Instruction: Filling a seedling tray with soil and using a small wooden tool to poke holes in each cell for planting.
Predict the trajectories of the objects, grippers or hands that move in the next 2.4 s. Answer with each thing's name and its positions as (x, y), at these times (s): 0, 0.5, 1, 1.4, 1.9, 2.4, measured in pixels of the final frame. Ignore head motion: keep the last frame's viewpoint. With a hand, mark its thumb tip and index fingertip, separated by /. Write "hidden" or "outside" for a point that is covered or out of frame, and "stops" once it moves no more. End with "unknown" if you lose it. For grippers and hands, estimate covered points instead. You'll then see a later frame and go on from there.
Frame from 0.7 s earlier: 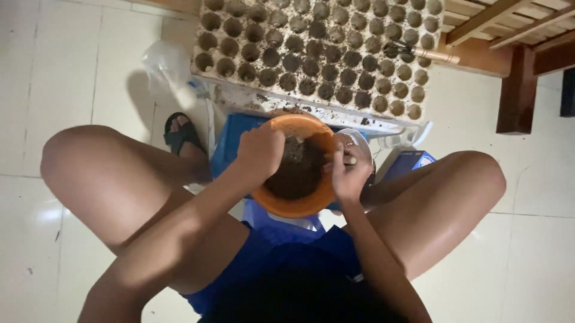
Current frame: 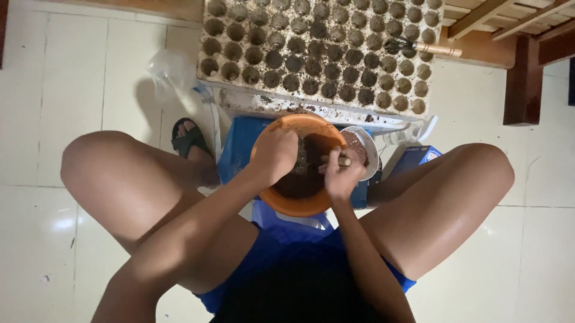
small wooden-handled garden tool: (338, 161) (339, 161) (337, 160) (342, 160) (348, 153) (401, 82)
left hand: (288, 145)/(288, 163) (284, 139)/(287, 158) (289, 140)/(288, 157) (290, 137)/(290, 155) (289, 145)/(289, 160) (323, 83)/(312, 105)
right hand: (334, 147)/(330, 157) (337, 148)/(333, 158) (336, 145)/(330, 160) (338, 146)/(329, 158) (344, 142)/(336, 156) (394, 71)/(380, 87)

